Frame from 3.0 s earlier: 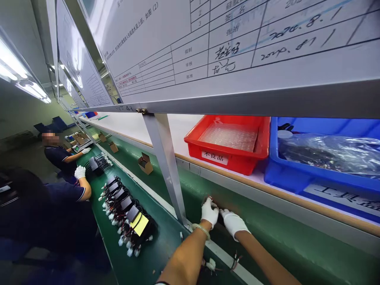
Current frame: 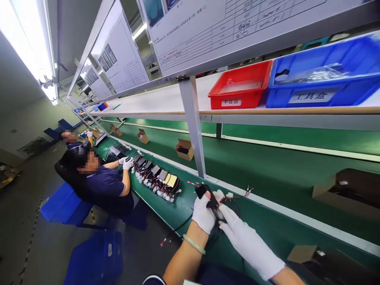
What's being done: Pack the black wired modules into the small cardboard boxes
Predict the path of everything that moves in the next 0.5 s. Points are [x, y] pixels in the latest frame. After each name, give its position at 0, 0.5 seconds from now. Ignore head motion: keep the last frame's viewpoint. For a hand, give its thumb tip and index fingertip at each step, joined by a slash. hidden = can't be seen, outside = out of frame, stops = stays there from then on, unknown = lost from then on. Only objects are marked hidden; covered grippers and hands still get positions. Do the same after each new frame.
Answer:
black wired module: [207, 198] [221, 206]
left hand: [210, 192]/[214, 194] [231, 214]/[232, 201]

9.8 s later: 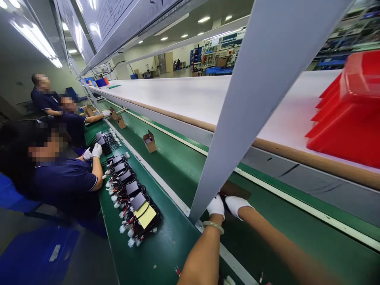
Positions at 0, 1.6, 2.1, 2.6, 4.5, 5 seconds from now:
black wired module: [227, 199] [170, 180] [161, 174] [158, 167] [88, 188] [88, 188]
small cardboard box: [234, 195] [188, 182] [179, 175] [167, 166] [93, 184] [93, 184]
right hand: [222, 202]/[225, 202] [195, 177]/[194, 181] [191, 178]/[190, 180] unknown

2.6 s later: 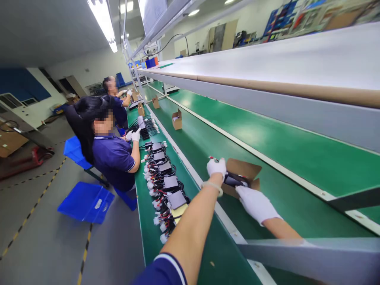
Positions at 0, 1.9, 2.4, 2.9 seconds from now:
left hand: [223, 161]/[223, 163] outside unknown

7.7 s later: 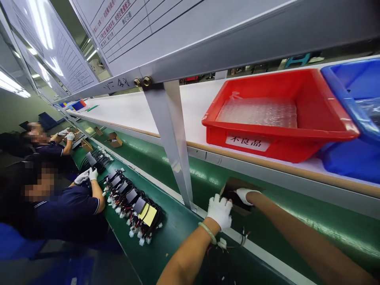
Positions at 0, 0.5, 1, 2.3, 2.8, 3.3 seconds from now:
black wired module: hidden [213, 194] [152, 217] stops
black wired module: hidden [216, 264] outside [176, 283] outside outside
small cardboard box: [237, 196] [210, 198] hidden hidden hidden hidden
left hand: [233, 216]/[230, 200] [220, 216]/[215, 201] outside/[202, 261] outside/[188, 265] outside outside

